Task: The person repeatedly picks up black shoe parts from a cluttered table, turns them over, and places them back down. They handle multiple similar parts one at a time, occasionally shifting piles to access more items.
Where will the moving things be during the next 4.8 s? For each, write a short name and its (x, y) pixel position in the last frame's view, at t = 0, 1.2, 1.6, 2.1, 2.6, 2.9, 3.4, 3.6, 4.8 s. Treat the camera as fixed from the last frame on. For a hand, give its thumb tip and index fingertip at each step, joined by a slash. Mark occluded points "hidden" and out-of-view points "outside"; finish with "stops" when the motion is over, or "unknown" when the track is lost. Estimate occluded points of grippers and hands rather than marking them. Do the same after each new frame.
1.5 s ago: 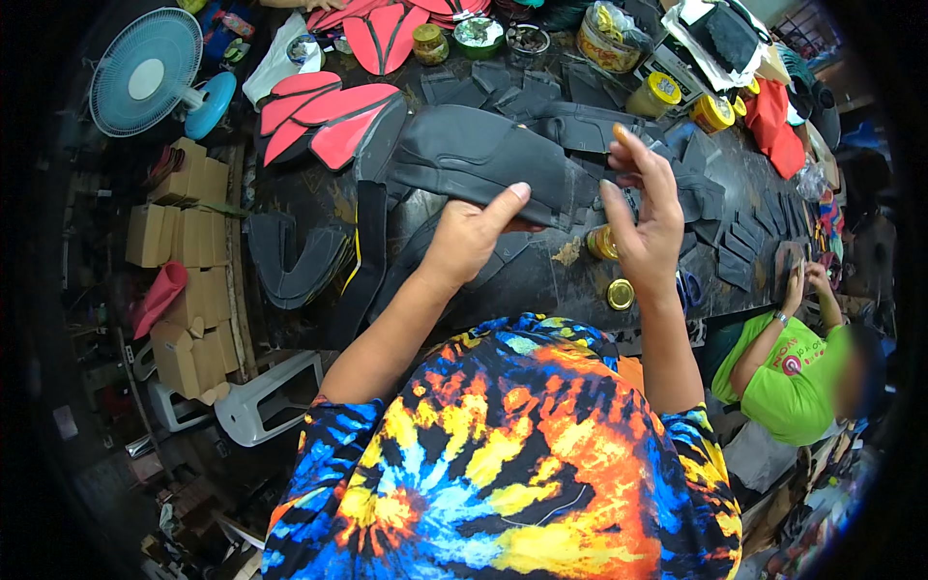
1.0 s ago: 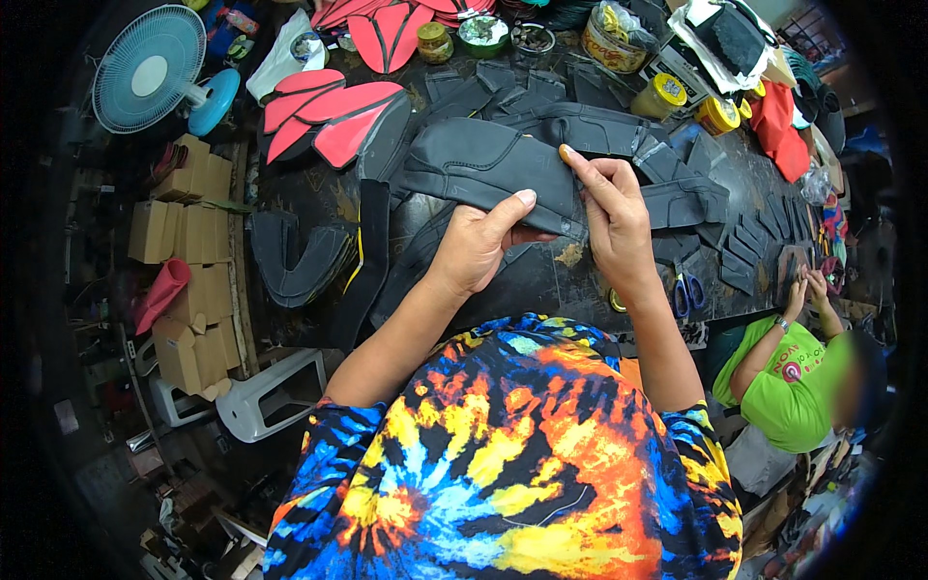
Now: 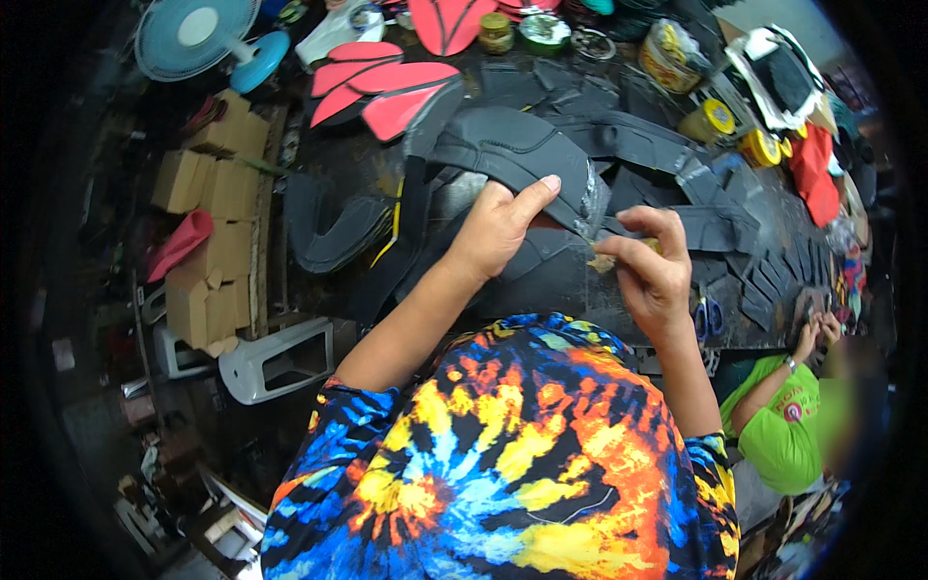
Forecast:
black shoe upper piece: (515, 157) (325, 218) stops
black shoe upper piece: (515, 268) (515, 268) (546, 241) (568, 256) (554, 265) (557, 256) (544, 116) (560, 149) (549, 158)
left hand: (556, 183)/(566, 171) (403, 201)/(401, 176) (515, 225)/(516, 189) (557, 252)/(573, 208) (558, 253)/(581, 213) (557, 243)/(578, 203) (454, 71)/(477, 36) (584, 207)/(592, 188) (578, 188)/(589, 171)
right hand: (623, 262)/(603, 239) (666, 284)/(686, 261) (636, 283)/(648, 259) (664, 280)/(660, 264) (629, 243)/(609, 218) (634, 279)/(609, 266) (599, 226)/(649, 157) (621, 217)/(664, 141) (635, 237)/(616, 206)

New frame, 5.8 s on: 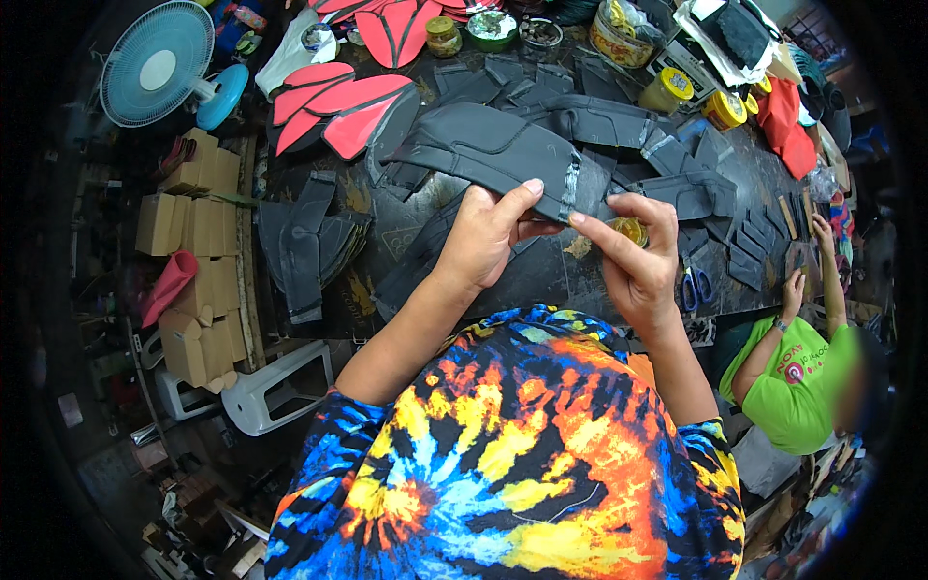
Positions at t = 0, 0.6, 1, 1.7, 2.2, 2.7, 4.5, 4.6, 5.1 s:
black shoe upper piece: (493, 157) (366, 163) (342, 242) stops
black shoe upper piece: hidden (487, 252) (487, 252) (487, 252) (486, 236) (497, 239) (514, 268) (514, 268) (490, 170)
left hand: (536, 183)/(542, 163) (378, 222)/(358, 175) (338, 290)/(320, 270) (506, 236)/(495, 204) (490, 217)/(488, 182) (502, 236)/(496, 212) (536, 262)/(565, 243) (537, 261)/(565, 243) (491, 129)/(502, 114)
right hand: (605, 246)/(577, 221) (616, 209)/(608, 175) (607, 221)/(602, 186) (629, 260)/(647, 231) (623, 249)/(635, 232) (640, 267)/(648, 243) (590, 239)/(575, 212) (590, 241)/(575, 216) (584, 272)/(601, 185)

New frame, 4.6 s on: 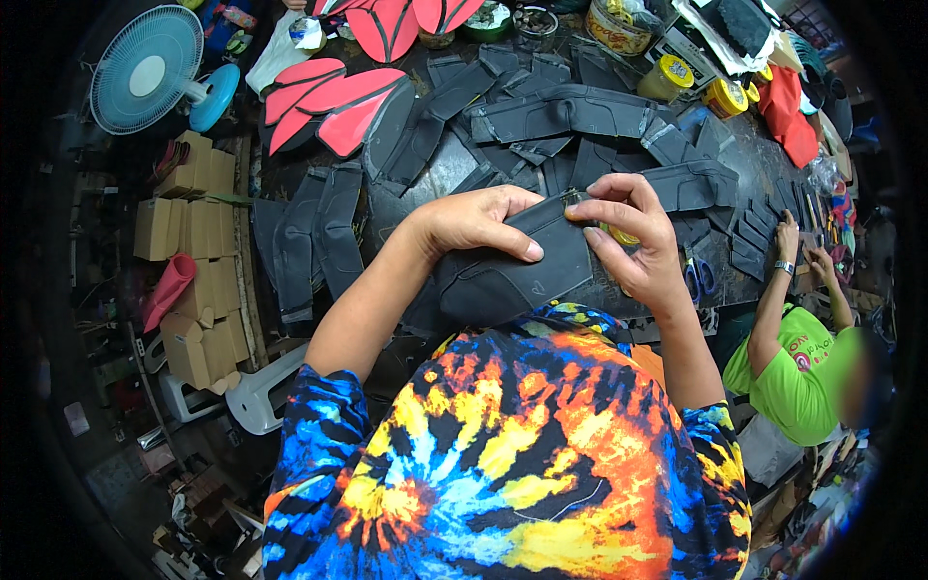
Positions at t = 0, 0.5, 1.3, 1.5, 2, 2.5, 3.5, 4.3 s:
black shoe upper piece: (515, 264) (488, 165) (499, 149) (502, 153) (502, 150) (489, 149) (411, 157) (231, 226)
left hand: (537, 258)/(566, 238) (487, 124)/(498, 108) (527, 172)/(540, 156) (526, 173)/(542, 159) (525, 168)/(545, 159) (513, 160)/(532, 156) (398, 203)/(381, 176) (272, 233)/(257, 214)
right hand: (591, 237)/(576, 212) (586, 270)/(602, 179) (620, 186)/(604, 154) (617, 182)/(601, 150) (617, 192)/(594, 161) (620, 242)/(591, 217) (613, 225)/(605, 193) (608, 228)/(600, 197)

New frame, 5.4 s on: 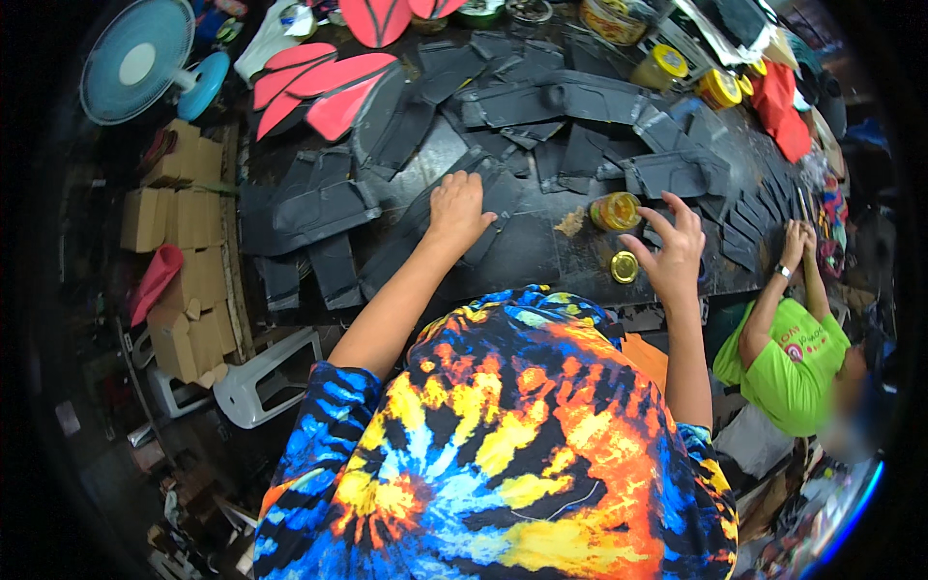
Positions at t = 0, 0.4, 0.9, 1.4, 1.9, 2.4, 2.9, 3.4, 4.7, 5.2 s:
black shoe upper piece: (486, 217) (486, 217) (488, 204) (500, 245) (498, 241) (462, 137) (503, 159) (482, 159) (500, 159) (494, 157)
left hand: (490, 219)/(476, 182) (486, 214)/(473, 172) (493, 210)/(486, 180) (524, 231)/(543, 217) (520, 225)/(541, 213) (436, 73)/(449, 52) (563, 219)/(566, 163) (524, 192)/(528, 176) (530, 183)/(549, 171) (535, 182)/(554, 174)
right hand: (627, 238)/(644, 210) (607, 233)/(620, 209) (632, 248)/(639, 230) (574, 205)/(549, 179) (574, 228)/(547, 206) (549, 254)/(587, 148) (625, 212)/(651, 148) (605, 238)/(619, 211) (603, 204)/(581, 173) (606, 238)/(583, 211)

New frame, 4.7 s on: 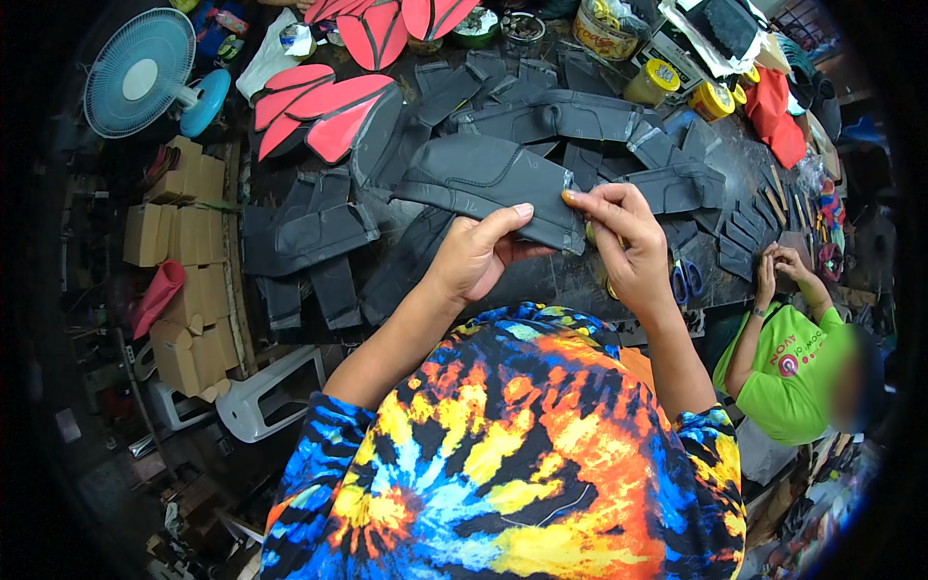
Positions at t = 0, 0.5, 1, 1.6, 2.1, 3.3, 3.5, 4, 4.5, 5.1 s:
black shoe upper piece: (490, 184) (485, 182) (307, 168) (293, 267) stops
black shoe upper piece: hidden hidden (445, 247) (445, 247) (474, 239) (515, 248) (513, 258) (510, 260) (504, 242) (495, 167)
left hand: (521, 205)/(540, 192) (526, 203)/(545, 196) (354, 234)/(334, 198) (307, 247)/(279, 234) (480, 226)/(467, 210) (541, 235)/(554, 217) (541, 245)/(555, 227) (536, 251)/(559, 229) (524, 218)/(544, 190) (553, 235)/(559, 208)
right hand: (593, 223)/(570, 194) (597, 256)/(573, 231) (605, 233)/(592, 209) (599, 228)/(591, 204) (633, 256)/(649, 226) (618, 226)/(597, 197) (589, 204)/(560, 177) (596, 238)/(567, 218) (597, 261)/(573, 240) (595, 231)/(626, 160)

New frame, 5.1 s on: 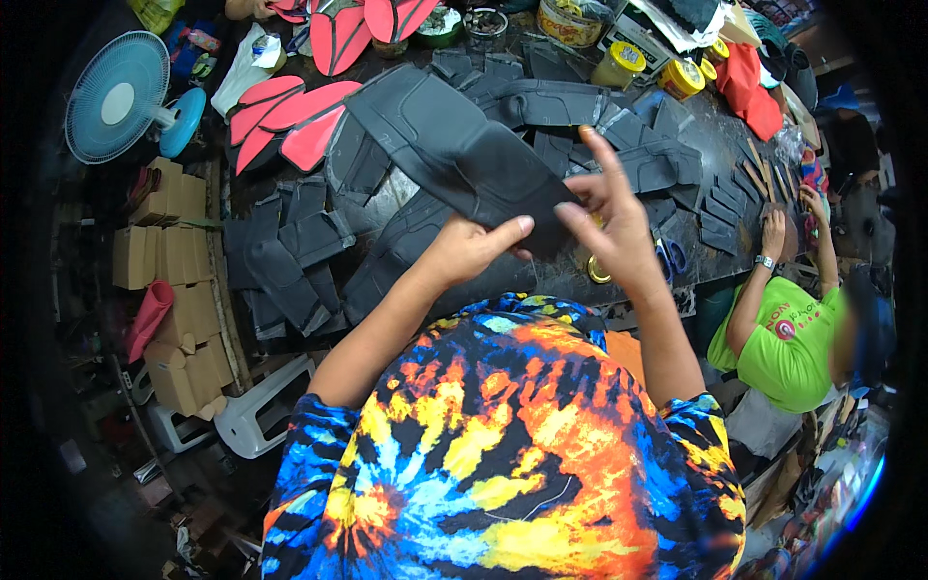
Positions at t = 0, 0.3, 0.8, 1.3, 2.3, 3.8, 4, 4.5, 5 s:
black shoe upper piece: (464, 157) (451, 166) (454, 172) (478, 172) (452, 168) (540, 104) stops
black shoe upper piece: (406, 246) (406, 246) (406, 246) (406, 246) (406, 246) (464, 240) (484, 224) (485, 228) (470, 230)
left hand: (525, 217)/(530, 190) (499, 196)/(507, 185) (498, 202)/(507, 191) (508, 199)/(524, 189) (497, 198)/(507, 190) (469, 225)/(470, 213) (492, 214)/(499, 208) (502, 215)/(519, 204) (495, 211)/(521, 196)
right hand: (568, 210)/(592, 136) (595, 246)/(607, 211) (600, 236)/(610, 216) (590, 206)/(570, 177) (574, 240)/(550, 211) (574, 236)/(587, 205) (587, 224)/(596, 196) (578, 208)/(559, 184) (557, 205)/(524, 187)

